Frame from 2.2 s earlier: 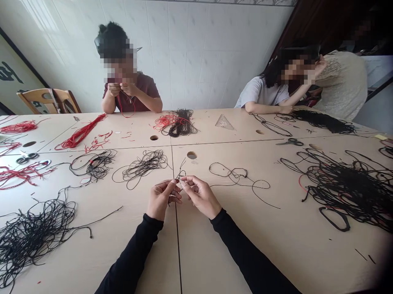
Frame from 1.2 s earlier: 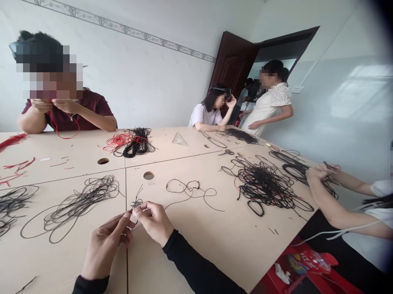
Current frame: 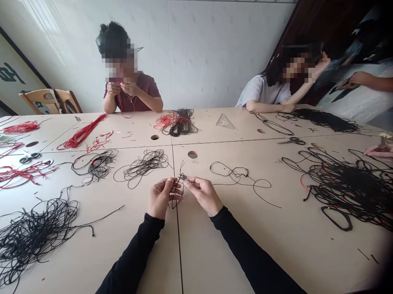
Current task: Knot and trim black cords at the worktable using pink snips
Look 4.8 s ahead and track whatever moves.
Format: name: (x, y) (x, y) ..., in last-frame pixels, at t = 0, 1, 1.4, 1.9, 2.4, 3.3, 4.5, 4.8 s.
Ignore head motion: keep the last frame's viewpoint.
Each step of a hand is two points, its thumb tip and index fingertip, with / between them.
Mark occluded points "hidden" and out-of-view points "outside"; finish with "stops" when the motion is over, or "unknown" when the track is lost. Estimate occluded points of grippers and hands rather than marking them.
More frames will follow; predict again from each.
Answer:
left hand: (175, 177)/(178, 180) (188, 185)/(185, 189) (187, 184)/(185, 190) (183, 181)/(182, 186) (180, 180)/(181, 185) (186, 182)/(182, 188) (182, 180)/(181, 187) (181, 181)/(179, 186)

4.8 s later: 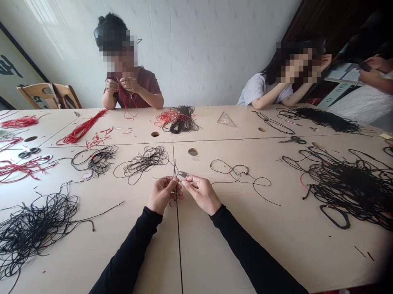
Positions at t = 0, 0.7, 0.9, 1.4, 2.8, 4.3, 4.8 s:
black cord with knotted ends: (176, 181) (173, 180) (174, 181) (185, 182) (180, 182) stops
left hand: (182, 177)/(179, 183) (177, 174)/(176, 181) (180, 177)/(177, 182) (187, 184)/(181, 191) (185, 181)/(181, 185) unknown
right hand: (182, 181)/(181, 186) (191, 180)/(188, 182) (196, 177)/(194, 178) (195, 146)/(194, 146) (185, 176)/(186, 184) (184, 183)/(186, 181) (184, 183)/(184, 181)

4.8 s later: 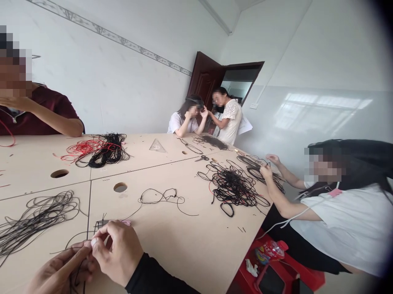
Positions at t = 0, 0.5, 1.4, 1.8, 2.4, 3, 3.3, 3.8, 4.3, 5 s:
black cord with knotted ends: (90, 246) (89, 244) (74, 256) (81, 252) (94, 244) (96, 247) (96, 247) (98, 250) (96, 251) (89, 246)
right hand: (95, 244)/(95, 242) (97, 244)/(96, 244) (79, 257)/(79, 246) (87, 248)/(87, 250) (103, 229)/(105, 242) (100, 240)/(95, 243) (102, 236)/(94, 236) (100, 241)/(92, 243) (103, 236)/(100, 237) (97, 239)/(98, 240)

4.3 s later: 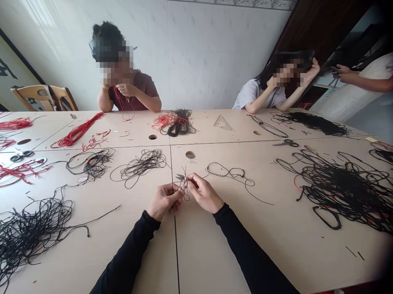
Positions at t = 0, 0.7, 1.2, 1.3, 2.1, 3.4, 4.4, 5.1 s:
black cord with knotted ends: (184, 190) (179, 185) (176, 185) (175, 185) (172, 185) (172, 185) (178, 185) (180, 186)
left hand: (187, 191)/(182, 196) (183, 184)/(179, 190) (180, 182)/(176, 186) (180, 182)/(176, 186) (175, 179)/(174, 182) (163, 173)/(159, 177) (183, 183)/(179, 186) (183, 183)/(178, 186)
right hand: (187, 183)/(184, 183) (184, 183)/(183, 184) (179, 189)/(179, 186) (178, 189)/(179, 187) (183, 186)/(180, 187) (182, 182)/(180, 183) (185, 180)/(183, 186) (183, 183)/(182, 190)

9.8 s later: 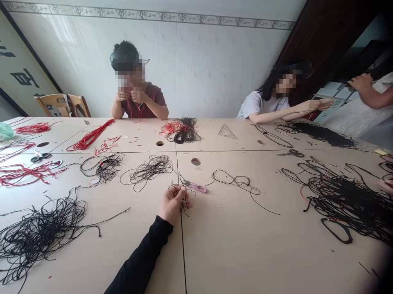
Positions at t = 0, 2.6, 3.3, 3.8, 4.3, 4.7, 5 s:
black cord with knotted ends: (184, 193) (177, 186) (188, 190) (186, 189) (185, 189) (183, 188) (180, 188)
left hand: (189, 186)/(185, 191) (184, 196)/(184, 192) (192, 188)/(187, 194) (190, 186)/(187, 191) (189, 185)/(185, 190) (186, 184)/(183, 189) (183, 183)/(181, 188)

